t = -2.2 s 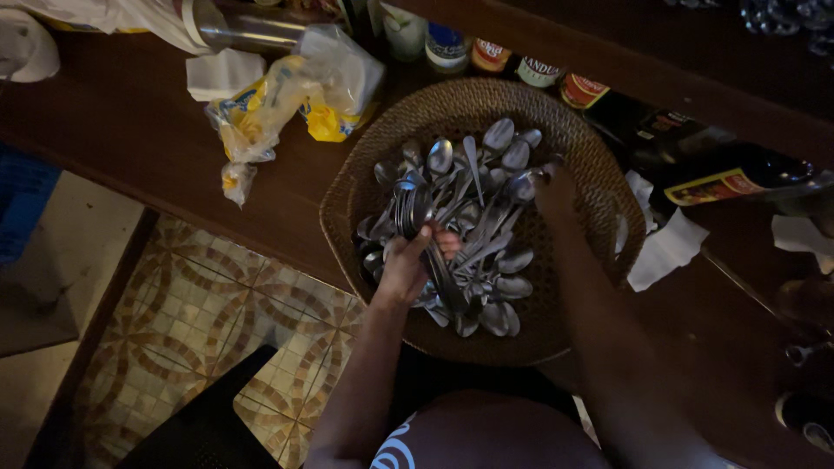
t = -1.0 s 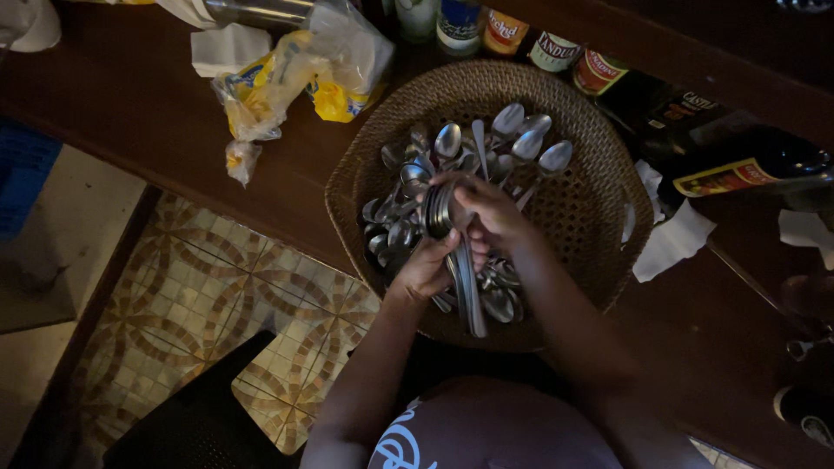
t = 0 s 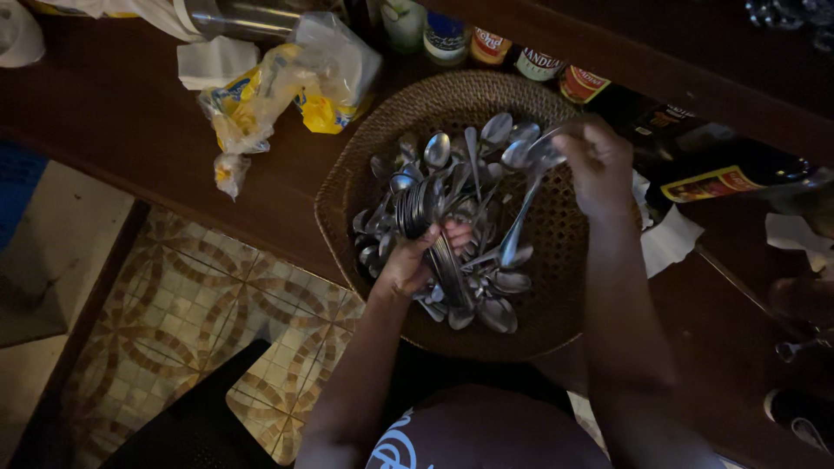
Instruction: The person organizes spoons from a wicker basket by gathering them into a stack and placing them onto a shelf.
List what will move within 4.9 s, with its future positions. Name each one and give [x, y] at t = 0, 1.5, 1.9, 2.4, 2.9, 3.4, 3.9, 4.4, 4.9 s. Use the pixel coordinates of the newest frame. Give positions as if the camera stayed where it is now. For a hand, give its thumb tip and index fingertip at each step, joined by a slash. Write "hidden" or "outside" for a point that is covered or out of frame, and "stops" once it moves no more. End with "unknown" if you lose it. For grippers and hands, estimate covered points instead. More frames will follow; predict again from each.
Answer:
stack of nested metal spoons: [435, 241] [425, 247] [423, 246] [449, 247] [451, 249] [458, 243] [456, 241] [457, 253] [463, 267]
metal spoon: hidden [491, 200] [539, 190] hidden hidden hidden hidden hidden hidden
left hand: [433, 226]/[452, 226] [427, 244]/[437, 242] [422, 232]/[436, 231] [451, 235]/[469, 233] [454, 237]/[464, 233] [462, 225]/[474, 224] [455, 227]/[466, 224] [463, 241]/[463, 232] [468, 267]/[473, 248]
right hand: [564, 136]/[563, 134] [504, 169]/[507, 163] [562, 153]/[562, 144] [464, 188]/[460, 176] [602, 131]/[604, 115] [588, 188]/[587, 178] [467, 280]/[465, 261] [482, 240]/[481, 221] [446, 255]/[447, 211]

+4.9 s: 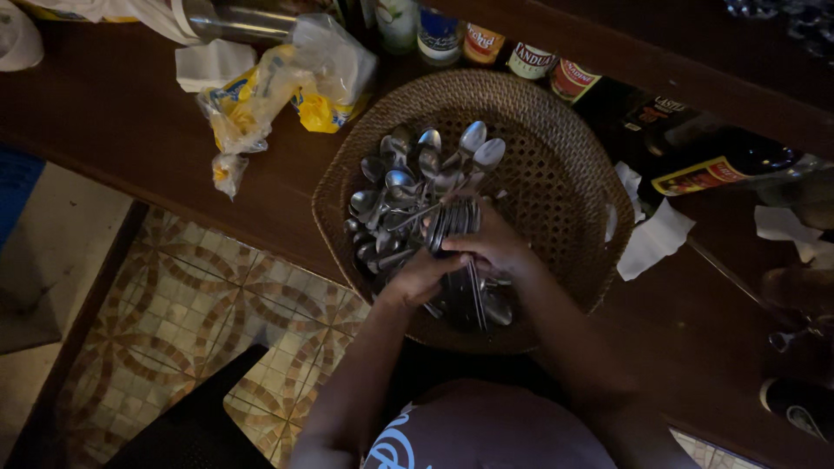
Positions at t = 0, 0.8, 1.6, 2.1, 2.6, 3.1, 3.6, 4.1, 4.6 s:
stack of nested metal spoons: [460, 258] [475, 246] [530, 208] [543, 167] [494, 132] [504, 175] [535, 212] [502, 165] [443, 162]
left hand: [465, 257]/[470, 239] [480, 229]/[486, 222] [425, 155]/[400, 129] [474, 188]/[480, 151] [456, 240]/[463, 202] [420, 188]/[418, 176] [471, 107]/[474, 103] [437, 200]/[434, 192] [410, 231]/[413, 221]
right hand: [444, 246]/[444, 203] [470, 290]/[464, 271] [513, 245]/[514, 252] [520, 211]/[520, 212] [481, 167]/[481, 169] [491, 200]/[490, 189] [523, 247]/[522, 234] [490, 197]/[492, 199] [427, 177]/[425, 179]

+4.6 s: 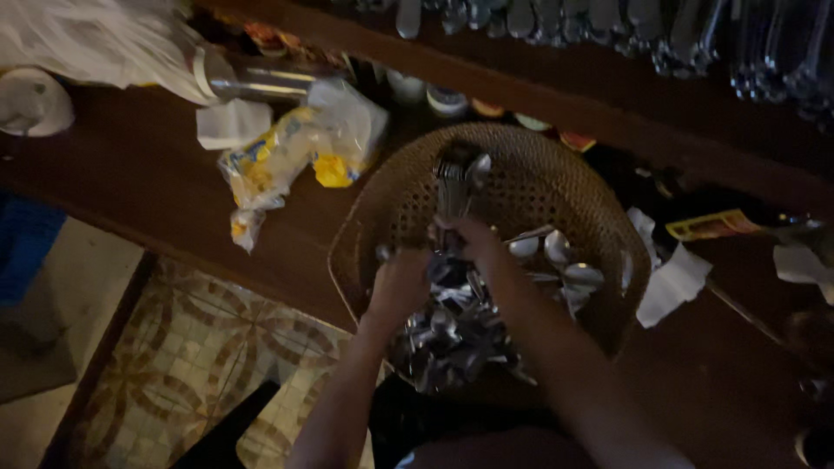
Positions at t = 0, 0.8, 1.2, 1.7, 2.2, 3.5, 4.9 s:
left hand: [424, 274]/[427, 263] [412, 263]/[416, 248] [414, 269]/[417, 250] [414, 267]/[417, 248] [414, 269]/[418, 250] [444, 234]/[439, 231] [477, 223]/[453, 229]
right hand: [440, 215]/[437, 215] [426, 214]/[437, 220] [448, 198]/[466, 198] [460, 199]/[466, 193] [453, 194]/[468, 192] [467, 203]/[477, 193] [472, 208]/[470, 211]

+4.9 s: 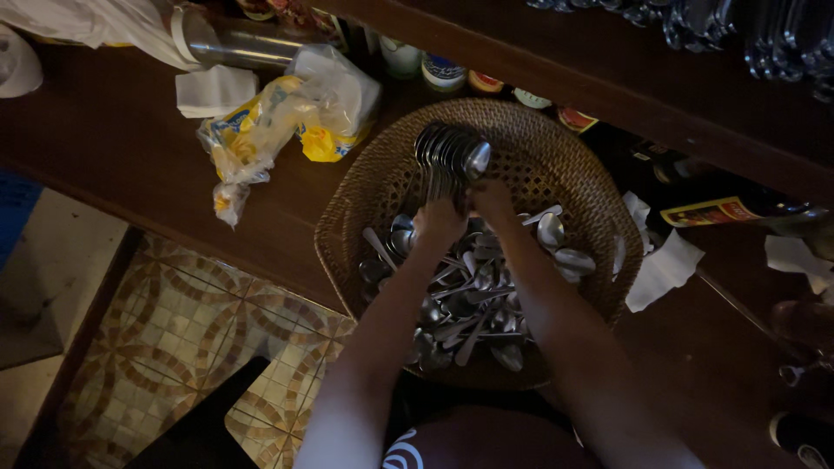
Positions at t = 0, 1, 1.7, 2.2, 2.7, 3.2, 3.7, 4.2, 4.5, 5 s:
stack of nested metal spoons: [447, 179] [441, 179] [438, 202] stops
bunch of large metal spoons: hidden hidden [425, 248] [436, 270] [454, 331] [428, 297] [441, 300] [434, 292] [433, 291] [409, 294]
left hand: [474, 207]/[448, 212] [422, 191]/[415, 181] [411, 235]/[411, 222] [434, 235]/[429, 224] [428, 283]/[438, 270] [427, 266]/[426, 246] [413, 280]/[433, 243] [417, 266]/[421, 247] [429, 267]/[427, 253] [404, 249]/[402, 260]
right hand: [469, 191]/[466, 194] [448, 185]/[456, 188] [453, 239]/[452, 221] [451, 237]/[451, 228] [466, 317]/[465, 313] [448, 320]/[448, 300] [458, 310]/[444, 305] [448, 306]/[444, 302] [449, 314]/[442, 294] [496, 219]/[508, 203]

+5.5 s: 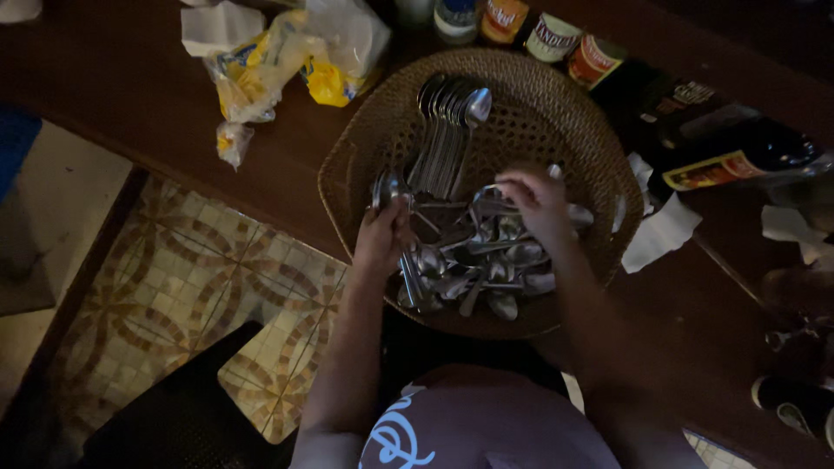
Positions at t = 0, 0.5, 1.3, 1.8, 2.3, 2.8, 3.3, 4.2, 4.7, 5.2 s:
bunch of large metal spoons: [400, 238] [389, 239] [380, 234] [393, 222] [357, 240] [365, 246] [434, 207] [468, 235] [465, 249] [475, 247]
metal spoon: hidden hidden hidden hidden hidden [406, 230] [458, 204] hidden hidden hidden
left hand: [396, 200]/[403, 204] [390, 197]/[386, 206] [362, 195]/[371, 205] [388, 195]/[391, 192] [340, 200]/[354, 205] [339, 204]/[348, 218] [425, 164]/[447, 176] [445, 197]/[476, 190] [460, 217]/[476, 234] [485, 217]/[481, 227]
right hand: [506, 183]/[503, 180] [422, 180]/[425, 168] [416, 231]/[412, 214] [410, 242]/[411, 216] [412, 217]/[404, 209] [395, 214]/[391, 207] [467, 144]/[465, 134] [471, 168]/[474, 152] [462, 198]/[450, 183] [482, 353]/[490, 293]

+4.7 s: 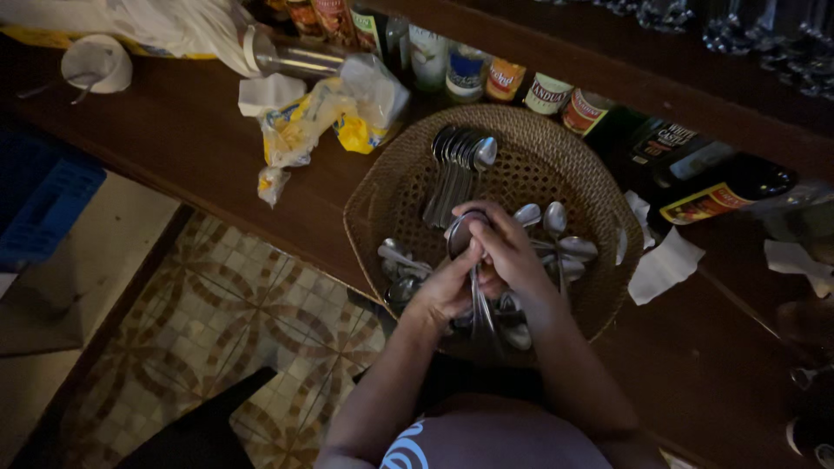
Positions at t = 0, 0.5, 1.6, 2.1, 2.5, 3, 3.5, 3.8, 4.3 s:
bunch of large metal spoons: [474, 271] [483, 268] [484, 287] [483, 214] [465, 208] [449, 222] [483, 236] stops
metal spoon: hidden hidden hidden hidden hidden [517, 220] [492, 232] [483, 233] hidden
left hand: [470, 242]/[486, 259] [492, 239]/[488, 249] [492, 243]/[493, 208] [492, 186]/[502, 203] [471, 174]/[474, 193] [453, 194]/[447, 212] [478, 202]/[494, 217] [472, 209]/[488, 226] [485, 216]/[485, 224]
right hand: [471, 223]/[461, 210] [484, 351]/[491, 295] [477, 346]/[479, 332] [477, 275]/[482, 250] [532, 219]/[542, 192] [522, 218]/[540, 209] [492, 190]/[495, 181] [487, 197]/[490, 179] [514, 186]/[502, 175]

